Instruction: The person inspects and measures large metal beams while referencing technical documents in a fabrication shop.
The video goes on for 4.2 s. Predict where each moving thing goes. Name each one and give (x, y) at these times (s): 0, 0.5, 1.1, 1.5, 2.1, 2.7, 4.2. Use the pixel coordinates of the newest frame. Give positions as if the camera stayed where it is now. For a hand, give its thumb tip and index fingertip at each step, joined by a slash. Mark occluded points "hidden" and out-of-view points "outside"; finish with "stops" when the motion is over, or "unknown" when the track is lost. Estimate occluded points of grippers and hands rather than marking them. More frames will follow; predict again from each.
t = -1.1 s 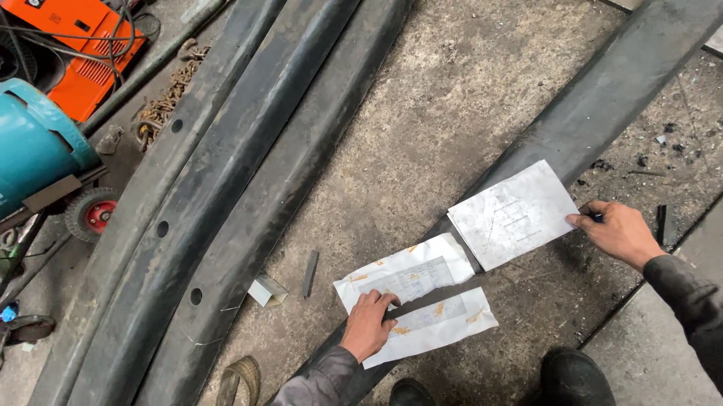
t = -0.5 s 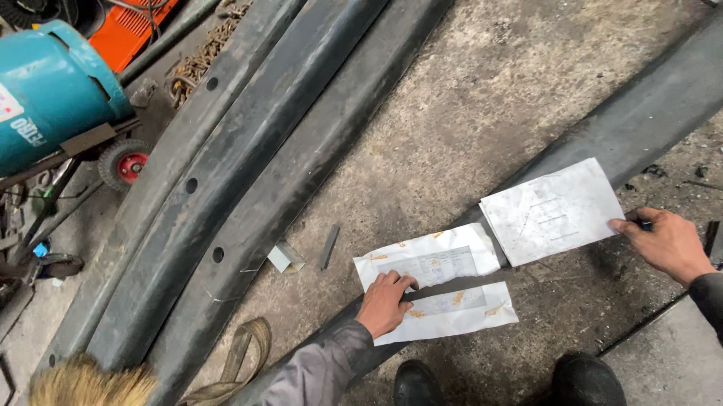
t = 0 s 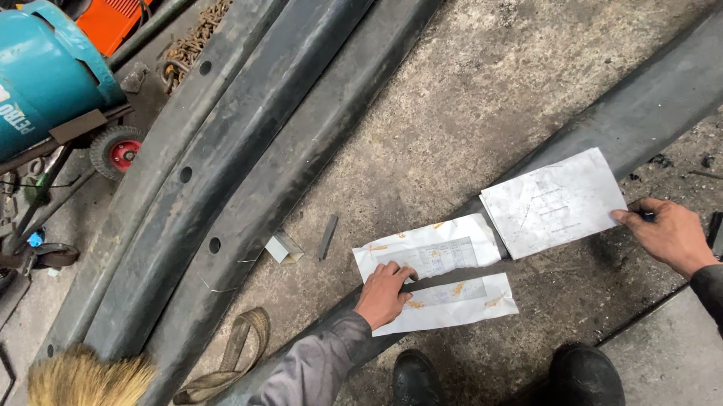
dark blue marker pen: (646, 215) (638, 223) (628, 227) (620, 229) (618, 232) (617, 234) (654, 268)
left hand: (410, 300)/(413, 278) (408, 303)/(413, 283) (407, 305)/(411, 284) (404, 308)/(408, 287) (403, 312)/(407, 291) (401, 311)/(405, 291) (408, 331)/(411, 310)
right hand: (614, 215)/(639, 217) (607, 221)/(626, 220) (601, 226)/(621, 222) (594, 228)/(615, 222) (592, 231)/(612, 226) (591, 234)/(609, 229) (621, 265)/(639, 273)

